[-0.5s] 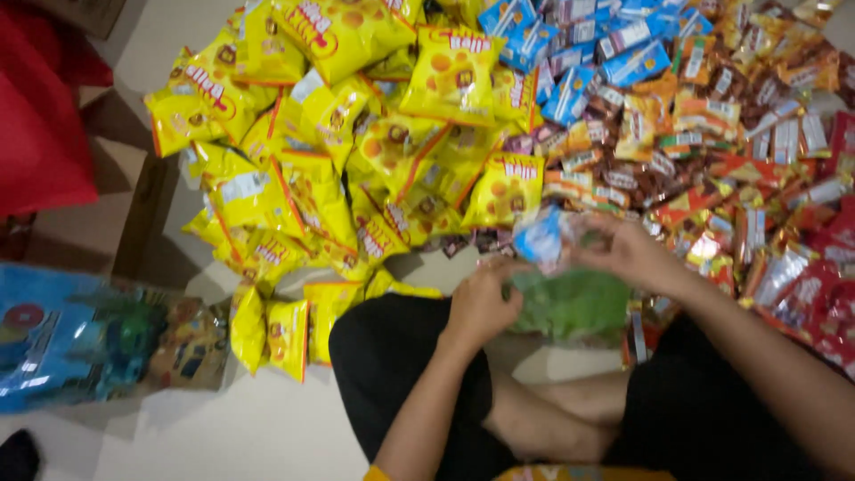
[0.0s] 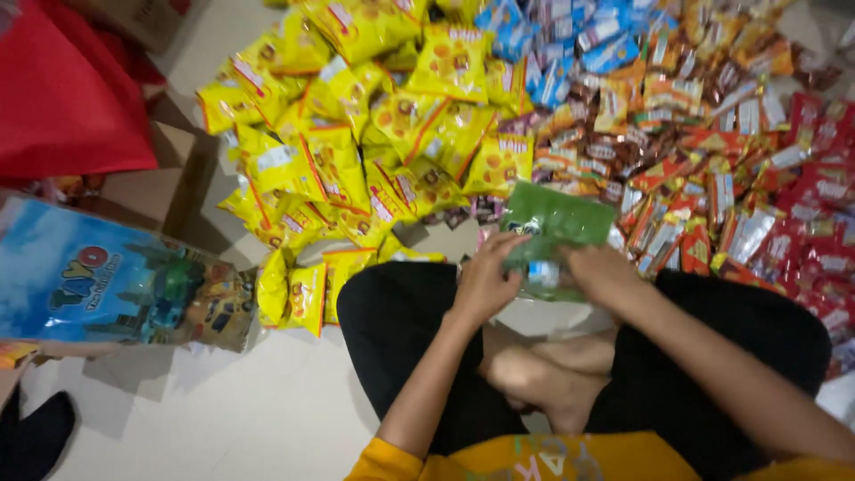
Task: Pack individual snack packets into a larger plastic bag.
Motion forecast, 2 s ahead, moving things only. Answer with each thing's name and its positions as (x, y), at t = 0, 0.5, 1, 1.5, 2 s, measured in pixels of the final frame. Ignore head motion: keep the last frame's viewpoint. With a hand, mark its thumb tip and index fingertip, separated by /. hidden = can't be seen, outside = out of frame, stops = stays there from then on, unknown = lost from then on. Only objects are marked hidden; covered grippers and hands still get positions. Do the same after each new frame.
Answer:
orange-yellow snack packet: (619, 96) (619, 96) (619, 112) (602, 124) (588, 171)
left hand: (513, 273)/(530, 234) (509, 271)/(523, 234) (515, 256)/(531, 238) (514, 258)/(532, 224) (518, 273)/(532, 235)
right hand: (560, 285)/(558, 261) (578, 186)/(574, 181) (602, 133)/(630, 119) (606, 142)/(609, 146) (591, 186)/(598, 190)

